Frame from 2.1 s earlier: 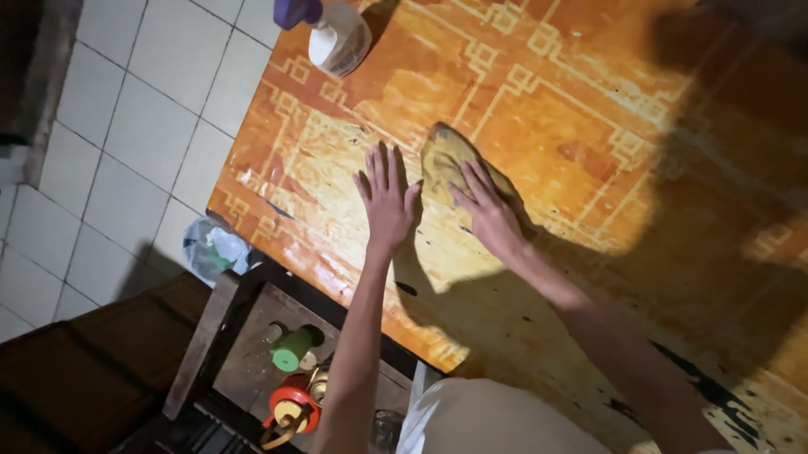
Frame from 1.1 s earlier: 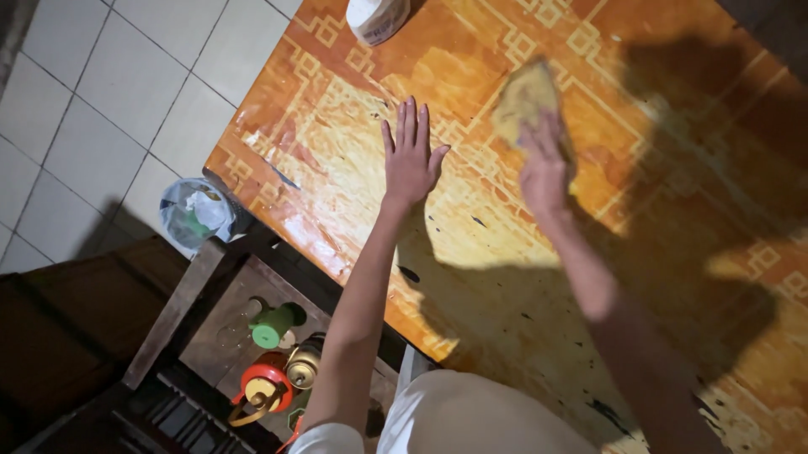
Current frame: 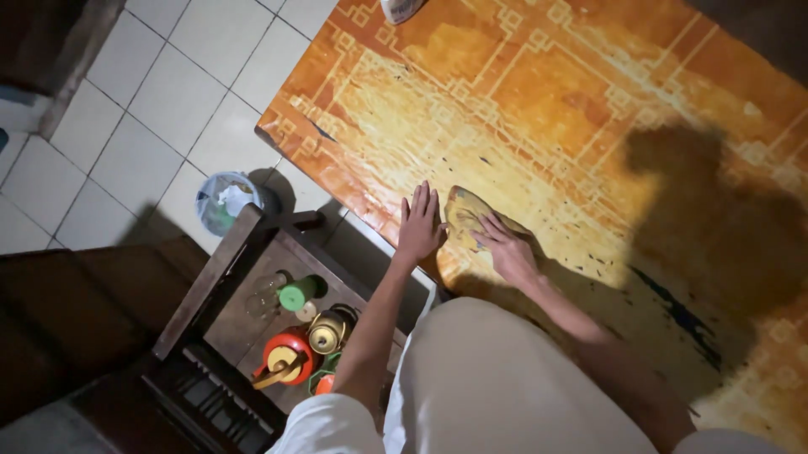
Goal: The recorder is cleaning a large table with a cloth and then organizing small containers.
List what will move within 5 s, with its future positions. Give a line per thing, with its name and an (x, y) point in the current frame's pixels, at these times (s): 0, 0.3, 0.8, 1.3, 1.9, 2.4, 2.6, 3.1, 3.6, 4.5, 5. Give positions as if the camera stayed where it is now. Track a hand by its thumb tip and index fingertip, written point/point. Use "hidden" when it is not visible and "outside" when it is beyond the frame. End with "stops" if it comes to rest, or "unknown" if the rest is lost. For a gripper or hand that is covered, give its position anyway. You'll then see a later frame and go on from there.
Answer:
yellow cleaning cloth: (470, 216) (488, 252) (493, 276) (488, 293) (565, 330) (655, 377) (641, 372) (620, 370) (742, 439) outside outside
left hand: (447, 225)/(433, 188) (447, 251)/(432, 217) (446, 286)/(434, 248) (462, 309)/(458, 271) (520, 341)/(505, 304) (575, 379)/(560, 337) (579, 382)/(565, 340) (584, 384)/(573, 341) (607, 389)/(576, 344) (628, 404)/(588, 358) (629, 401)/(587, 355)
right hand: (501, 247)/(471, 229) (514, 290)/(488, 266) (506, 309)/(489, 278) (494, 329)/(482, 295) (556, 366)/(559, 327) (640, 402)/(654, 369) (629, 391)/(639, 362) (606, 404)/(615, 369) outside/(742, 431) outside outside

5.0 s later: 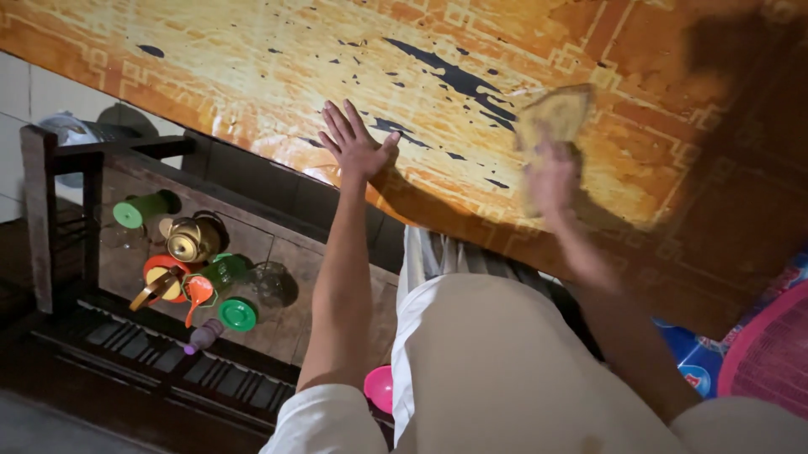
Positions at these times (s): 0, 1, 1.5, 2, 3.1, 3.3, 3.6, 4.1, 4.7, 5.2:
yellow cleaning cloth: (550, 130) (586, 136) (527, 154) (585, 168) (679, 200) (633, 196) (544, 202) (704, 204) (582, 152) (727, 148)
left hand: (399, 134)/(342, 101) (407, 134)/(354, 105) (458, 185)/(442, 138) (469, 210)/(446, 144) (483, 217)/(462, 162) (484, 219)/(463, 163) (483, 219)/(463, 164) (478, 216)/(460, 162) (476, 205)/(462, 153) (515, 174)/(496, 120)
right hand: (534, 162)/(535, 122) (562, 159)/(576, 127) (520, 190)/(525, 152) (570, 179)/(572, 155) (666, 223)/(680, 191) (614, 217)/(623, 184) (537, 247)/(530, 216) (695, 225)/(704, 196) (573, 194)/(564, 163) (699, 174)/(722, 136)

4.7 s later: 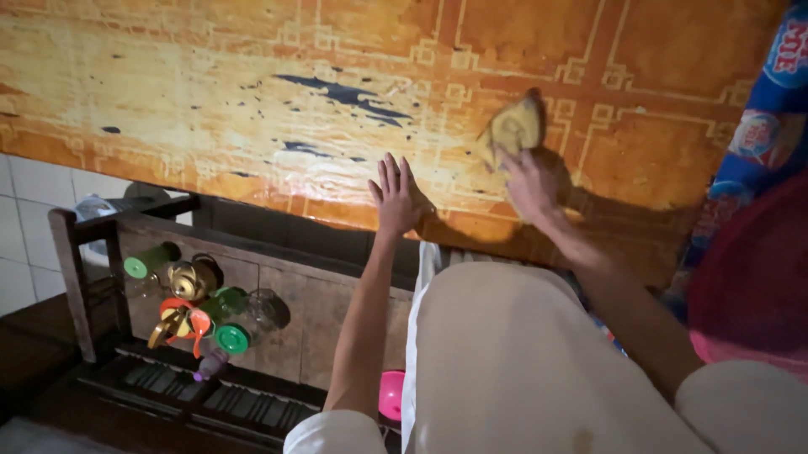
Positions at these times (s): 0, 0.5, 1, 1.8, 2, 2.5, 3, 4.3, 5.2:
yellow cleaning cloth: (513, 134) (653, 97) (579, 40) outside outside (509, 8) outside outside outside
left hand: (432, 206)/(402, 159) (454, 168)/(418, 122) (482, 101)/(433, 41) (487, 101)/(438, 37) (487, 97)/(438, 34) (485, 94)/(436, 33) (479, 90)/(431, 31) outside outside
right hand: (517, 176)/(497, 147) (635, 129)/(643, 87) (568, 77)/(565, 33) (681, 17)/outside (730, 22)/outside (532, 46)/(508, 11) outside outside outside

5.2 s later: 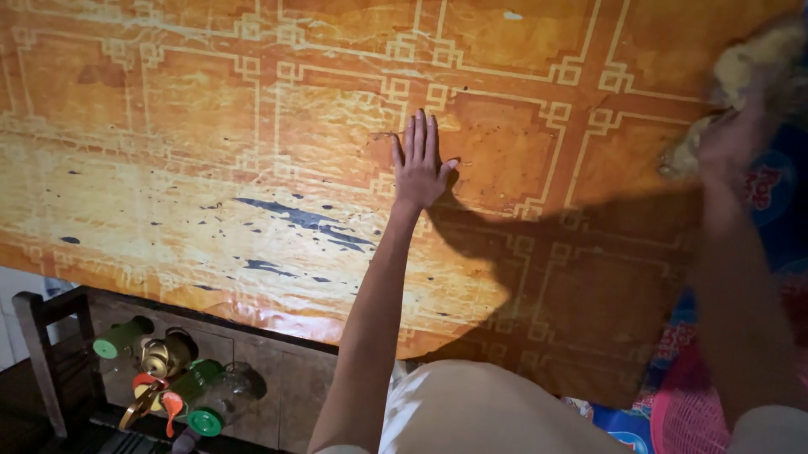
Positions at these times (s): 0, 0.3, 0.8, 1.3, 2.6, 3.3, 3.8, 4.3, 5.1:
yellow cleaning cloth: (745, 83) (694, 125) (610, 168) (611, 209) (610, 270) (552, 248) stops
left hand: (458, 157)/(429, 118) (456, 163)/(427, 122) (453, 189)/(423, 148) (442, 220)/(410, 180) (417, 234)/(387, 201) (302, 237)/(253, 217) (237, 281)/(184, 276) (175, 387)/(123, 397) outside
right hand: (737, 111)/(756, 75) (686, 153)/(704, 118) (597, 202)/(611, 166) (604, 241)/(610, 210) (580, 284)/(621, 260) (329, 205)/(312, 157) (263, 239)/(241, 191) (173, 351)/(135, 322) (128, 417)/(75, 401)

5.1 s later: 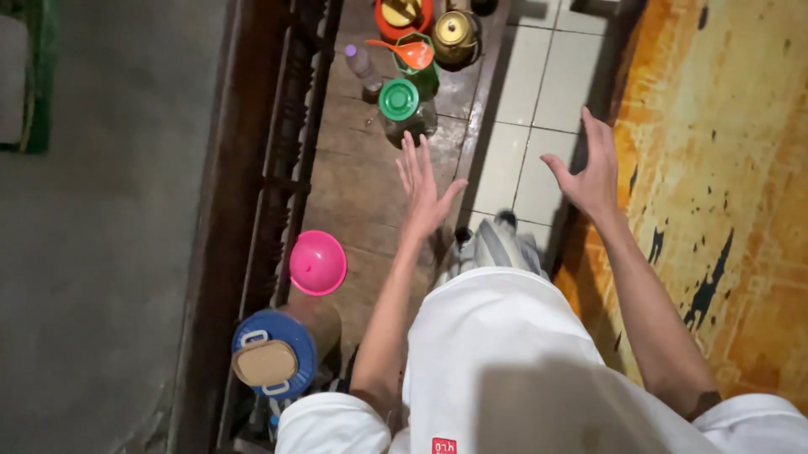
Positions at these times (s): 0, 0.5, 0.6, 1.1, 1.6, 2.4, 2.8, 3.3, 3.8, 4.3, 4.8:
clear jar with green lid: (405, 112) (405, 112) (405, 112) (405, 112) (411, 103) (417, 89) (464, 46) (588, 84) (687, 220) (689, 305) (676, 329)
left hand: (465, 180)/(418, 135) (423, 161)/(373, 115) (415, 150)/(368, 103) (405, 132)/(362, 76) (408, 122)/(373, 66) (410, 105)/(364, 50) (447, 72)/outside (581, 110)/outside (705, 248)/outside (734, 324)/outside (749, 360)/outside
right hand: (546, 157)/(586, 108) (473, 135)/(495, 74) (455, 127)/(472, 64) (437, 120)/(442, 67) (427, 120)/(438, 65) (437, 100)/(430, 31) (480, 78)/outside (603, 138)/(691, 71) (696, 269)/(800, 270) (732, 348)/outside (728, 372)/outside

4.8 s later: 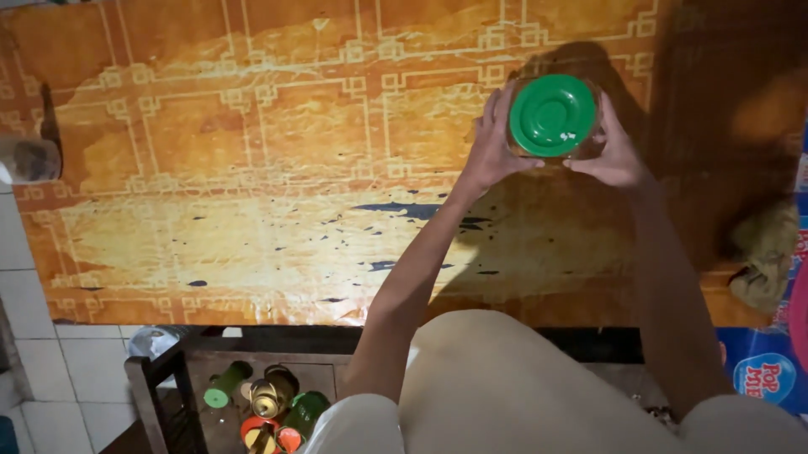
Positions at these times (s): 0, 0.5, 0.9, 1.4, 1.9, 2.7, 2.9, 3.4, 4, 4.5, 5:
clear jar with green lid: (553, 117) (561, 120) (565, 117) (568, 112) (565, 109) (583, 56) (583, 56) (583, 56) hidden hidden hidden
left hand: (543, 167)/(511, 82) (554, 165)/(520, 82) (557, 164)/(524, 78) (556, 165)/(527, 84) (545, 159)/(511, 82) (387, 176)/(309, 142) (331, 216)/(247, 200) (232, 356)/(161, 377) (210, 432)/outside (214, 448)/outside (245, 414)/(221, 444)
right hand: (566, 163)/(599, 85) (576, 157)/(603, 79) (576, 158)/(603, 85) (577, 158)/(602, 89) (599, 153)/(639, 83) (422, 163)/(406, 82) (364, 197)/(328, 127) (252, 321)/(190, 283) (195, 414)/(127, 406) (190, 428)/(130, 430) (237, 405)/(196, 399)

